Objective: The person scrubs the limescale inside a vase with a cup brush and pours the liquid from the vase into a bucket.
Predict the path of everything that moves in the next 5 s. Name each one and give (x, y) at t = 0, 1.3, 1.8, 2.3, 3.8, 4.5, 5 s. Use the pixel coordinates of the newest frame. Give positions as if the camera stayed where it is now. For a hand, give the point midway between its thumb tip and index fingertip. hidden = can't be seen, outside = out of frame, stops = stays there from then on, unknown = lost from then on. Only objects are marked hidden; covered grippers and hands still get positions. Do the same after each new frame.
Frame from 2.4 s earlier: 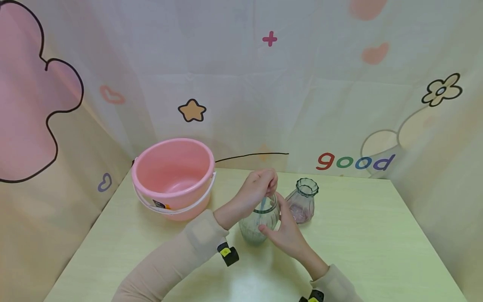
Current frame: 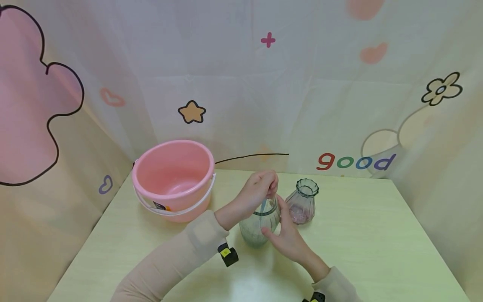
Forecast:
cup brush with blue handle and white sponge head: (263, 206) (268, 194) (267, 200) (265, 206) (271, 190) (268, 200) (265, 208)
left hand: (271, 182) (276, 166) (276, 176) (274, 184) (280, 163) (276, 174) (274, 187)

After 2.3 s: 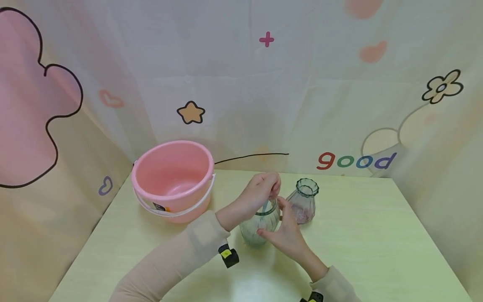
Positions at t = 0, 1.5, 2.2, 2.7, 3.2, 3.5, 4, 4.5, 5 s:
cup brush with blue handle and white sponge head: (265, 206) (270, 191) (268, 200) (265, 209) (266, 205) (267, 201) (266, 189) (266, 183) (259, 169)
left hand: (273, 184) (279, 163) (275, 174) (273, 187) (273, 181) (274, 175) (273, 164) (274, 156) (263, 138)

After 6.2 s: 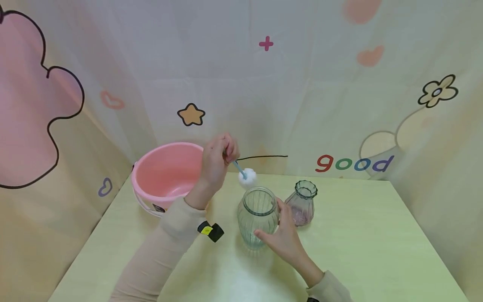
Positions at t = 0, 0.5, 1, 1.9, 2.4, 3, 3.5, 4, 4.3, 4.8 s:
cup brush with blue handle and white sponge head: (236, 165) (236, 174) (236, 179) (232, 185) (229, 191) (227, 200) (229, 204) (229, 208) (229, 210) (228, 212)
left hand: (231, 146) (235, 161) (235, 169) (234, 179) (229, 188) (227, 200) (223, 209) unknown

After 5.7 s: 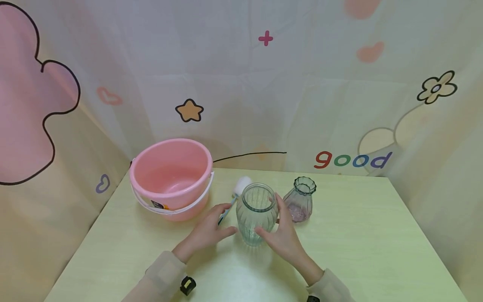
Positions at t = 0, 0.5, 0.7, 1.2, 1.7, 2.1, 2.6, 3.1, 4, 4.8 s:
large clear ribbed glass vase: (257, 215) (257, 214) (257, 214) (258, 214) (260, 214) (260, 212) (257, 210) (260, 199) (250, 176) (241, 162)
left hand: (236, 212) (248, 211) (249, 211) (251, 210) (254, 212) (254, 210) (252, 209) (239, 207) (172, 184) (137, 171)
right hand: (265, 207) (266, 213) (264, 213) (263, 213) (264, 212) (265, 211) (263, 209) (266, 198) (256, 176) (246, 163)

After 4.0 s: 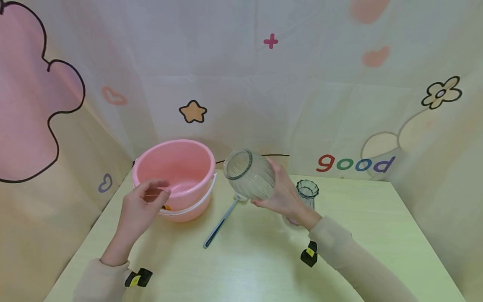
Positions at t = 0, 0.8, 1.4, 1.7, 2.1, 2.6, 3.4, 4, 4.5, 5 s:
large clear ribbed glass vase: (253, 178) (243, 164) (235, 151) (228, 147) (223, 140) (214, 137) (213, 134) (219, 141) (222, 144) (229, 142)
left hand: (175, 185) (140, 171) (143, 170) (143, 169) (144, 170) (143, 170) (143, 169) (143, 170) (143, 170) (152, 160)
right hand: (259, 179) (249, 165) (234, 154) (227, 152) (221, 148) (213, 144) (212, 138) (218, 149) (222, 147) (236, 144)

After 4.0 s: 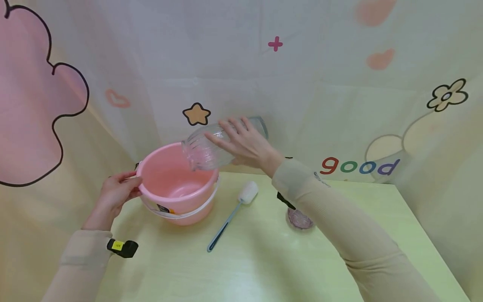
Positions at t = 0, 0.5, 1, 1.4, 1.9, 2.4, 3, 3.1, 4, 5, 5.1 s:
large clear ribbed glass vase: (223, 143) (226, 147) (233, 145) (242, 150) (253, 165) (261, 174) (265, 187) (266, 190) (296, 212) (348, 222) (350, 221)
left hand: (147, 173) (147, 172) (156, 162) (193, 161) (231, 172) (255, 177) (262, 189) (264, 191) (288, 212) (337, 221) (340, 219)
right hand: (222, 151) (226, 150) (240, 147) (249, 152) (259, 163) (268, 175) (273, 187) (275, 189) (302, 210) (351, 220) (354, 219)

